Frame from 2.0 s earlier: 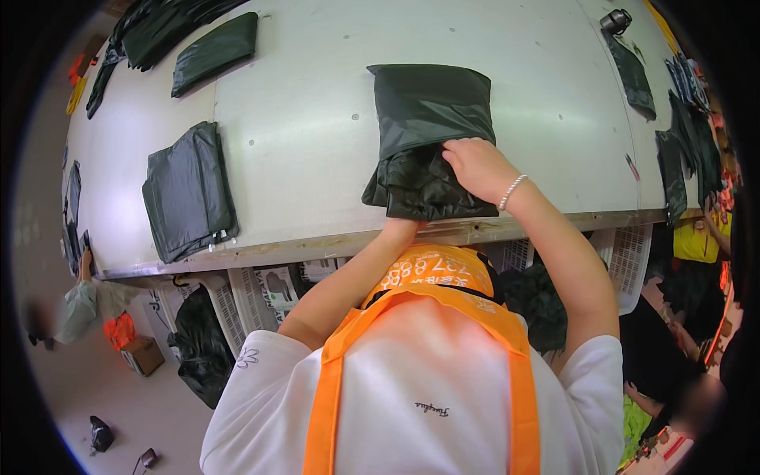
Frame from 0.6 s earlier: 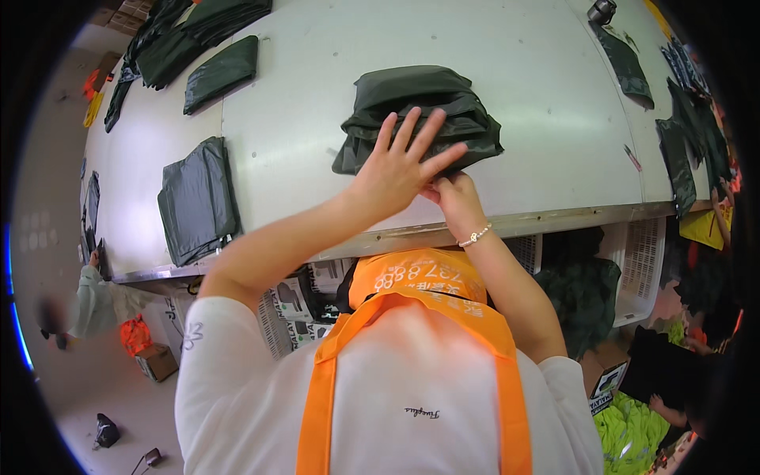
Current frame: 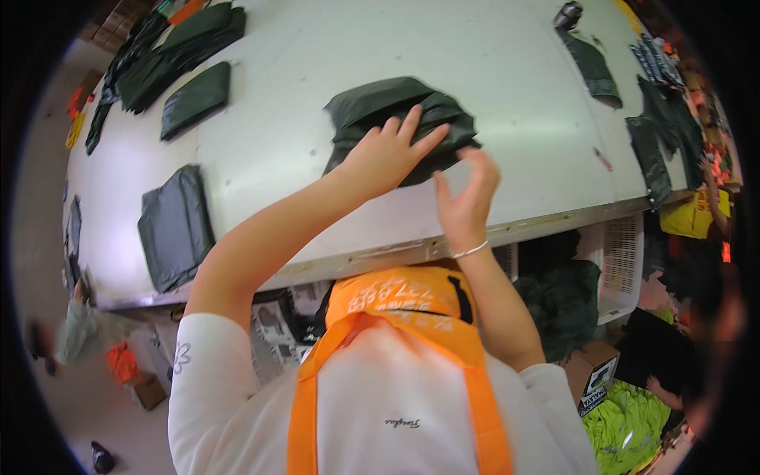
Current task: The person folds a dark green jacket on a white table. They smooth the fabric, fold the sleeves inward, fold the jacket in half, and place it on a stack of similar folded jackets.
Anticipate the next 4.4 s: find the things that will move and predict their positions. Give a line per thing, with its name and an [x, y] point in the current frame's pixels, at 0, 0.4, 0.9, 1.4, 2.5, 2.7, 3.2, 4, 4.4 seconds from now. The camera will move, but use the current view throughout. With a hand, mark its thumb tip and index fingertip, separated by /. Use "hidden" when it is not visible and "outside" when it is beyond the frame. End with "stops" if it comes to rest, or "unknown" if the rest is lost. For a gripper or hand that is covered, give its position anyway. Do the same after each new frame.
dark green pouch with HIMALAYA label: [398, 119] [396, 125] [389, 142] [387, 145] [400, 177] [399, 177] [368, 200] [360, 197] [357, 200]
left hand: [392, 154]/[443, 126] [414, 165]/[455, 147] [430, 199]/[438, 191] [429, 197]/[435, 184] [457, 178]/[458, 155] [462, 177]/[454, 152] [416, 201]/[415, 164] [396, 183]/[398, 161] [390, 178]/[398, 151]
right hand: [438, 173]/[442, 164] [435, 189]/[444, 191] [471, 193]/[481, 187] [431, 229]/[429, 217] [454, 223]/[459, 223] [473, 190]/[475, 188] [427, 199]/[425, 194] [402, 169]/[403, 169] [400, 174]/[403, 172]

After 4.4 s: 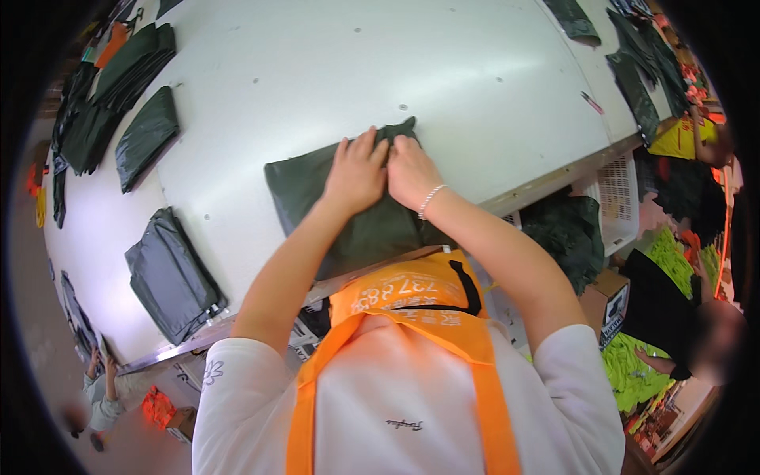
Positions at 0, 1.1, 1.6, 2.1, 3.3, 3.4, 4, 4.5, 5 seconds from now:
dark green pouch with HIMALAYA label: [350, 202] [357, 194] [418, 158] [556, 149] [337, 463] [321, 457] [484, 434] stops
left hand: [380, 170]/[382, 139] [373, 130]/[369, 134] [456, 124]/[450, 122] [518, 63]/[519, 25] [349, 424]/[344, 425] [334, 442]/[337, 446] [415, 312]/[406, 300] [540, 174]/[533, 141] [512, 190]/[477, 154]
right hand: [391, 165]/[392, 160] [420, 224]/[413, 216] [456, 234]/[455, 227] [530, 200]/[526, 193] [361, 364]/[357, 343] [348, 384]/[339, 356] [489, 262]/[491, 261] [532, 228]/[529, 229] [531, 200]/[533, 195]

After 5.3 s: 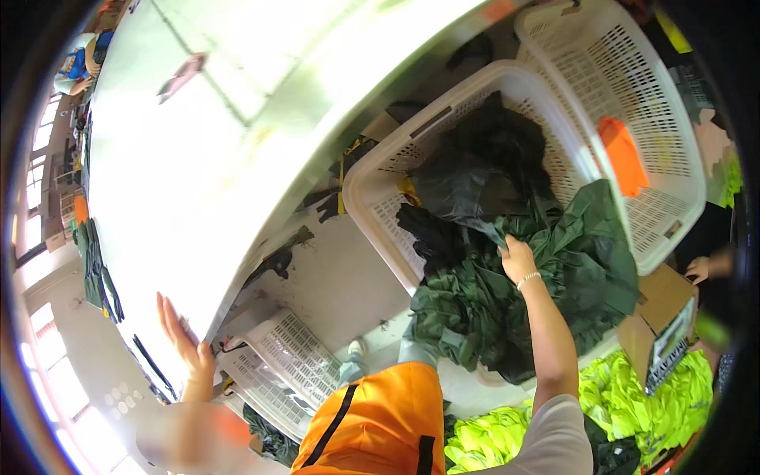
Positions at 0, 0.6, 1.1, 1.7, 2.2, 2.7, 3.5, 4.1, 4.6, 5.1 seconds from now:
dark green rain jacket: [475, 196] outside outside outside outside outside hidden hidden [102, 406] [129, 298]
left hand: [203, 343]/[163, 298] [189, 436]/[238, 424] outside outside [137, 465]/[124, 462] outside outside/[147, 447] outside unknown
right hand: [502, 249]/[507, 242] outside outside outside unknown

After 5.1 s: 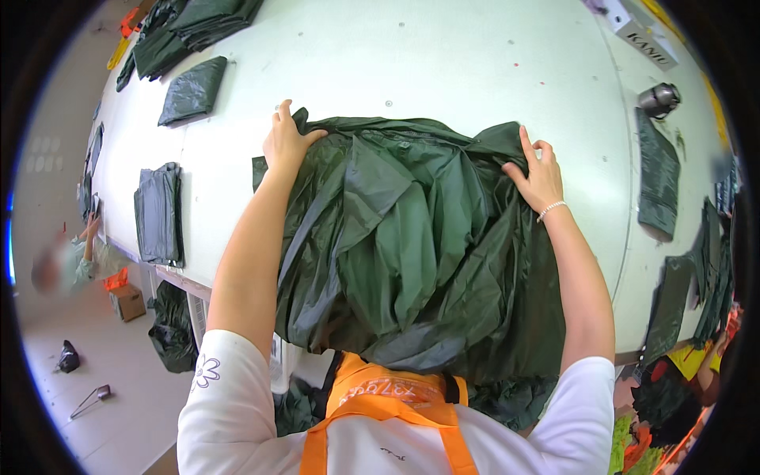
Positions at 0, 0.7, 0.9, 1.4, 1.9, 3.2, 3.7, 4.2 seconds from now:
dark green rain jacket: [410, 243] [399, 243] [402, 259] [375, 281] [372, 265] [400, 259] [418, 248] [424, 251]
left hand: [323, 131]/[286, 101] [371, 299]/[340, 286] [381, 291]/[368, 286] [370, 294]/[374, 289] [402, 303]/[406, 301] [302, 199]/[292, 196] [397, 257]/[393, 239] [390, 258]/[392, 250]
right hand: [510, 163]/[526, 127] [458, 303]/[452, 307] [406, 315]/[404, 301] [472, 258]/[470, 259] [400, 272]/[402, 270] [503, 244]/[498, 225] [493, 220]/[495, 220] [499, 213]/[503, 219]

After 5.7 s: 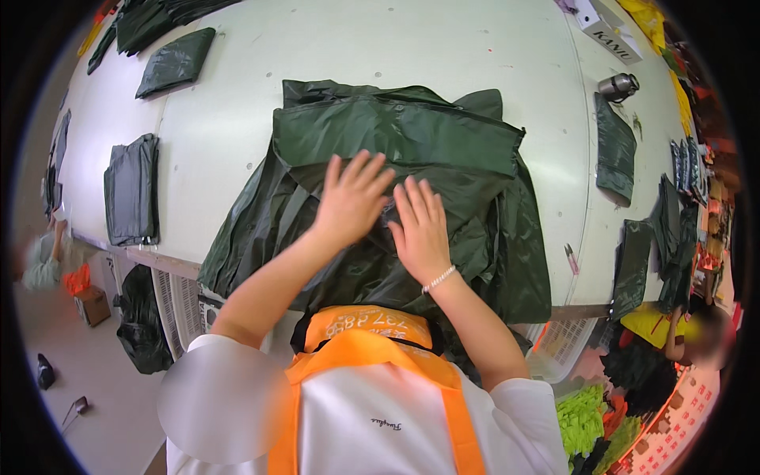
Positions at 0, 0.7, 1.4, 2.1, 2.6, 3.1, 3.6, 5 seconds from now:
dark green rain jacket: [386, 208] [375, 195] [390, 206] stops
left hand: [382, 200]/[388, 173] [312, 157]/[295, 140] [397, 186]/[405, 171] [400, 175]/[404, 171] [381, 204]/[382, 200] [388, 204]/[393, 187] [386, 190]/[392, 172] [388, 157]/[391, 144]
right hand: [391, 225]/[400, 191] [484, 167]/[495, 150] [401, 236]/[400, 208] [399, 187]/[413, 195] [394, 198]/[405, 192] [395, 177]/[403, 175] [399, 163]/[404, 162] [404, 148]/[411, 143]

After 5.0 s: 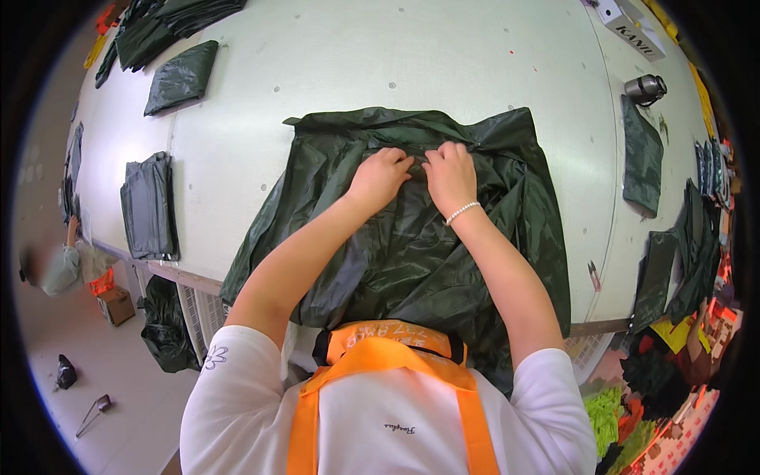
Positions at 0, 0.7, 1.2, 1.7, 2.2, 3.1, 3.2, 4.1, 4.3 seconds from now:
dark green rain jacket: [406, 226] [410, 218] [410, 209] [409, 210] [413, 205] [417, 210] [421, 208] [386, 239] [370, 256]
small pink thread snips: [594, 275] [594, 275] [594, 275] [594, 275] [594, 275] [594, 275] [594, 275] [558, 201] [377, 185]
left hand: [408, 175]/[411, 161] [406, 118]/[397, 91] [419, 144]/[421, 115] [460, 133]/[455, 114] [486, 120]/[468, 114] [354, 112]/[345, 113] [344, 117]/[324, 109] [311, 174]/[316, 167] [316, 187]/[318, 176]
right hand: [423, 165]/[431, 160] [423, 145]/[435, 138] [428, 112]/[445, 118] [472, 116]/[471, 105] [488, 117]/[489, 114] [505, 120]/[510, 118] [521, 131]/[526, 122] [544, 202]/[550, 195] [354, 182]/[361, 173]

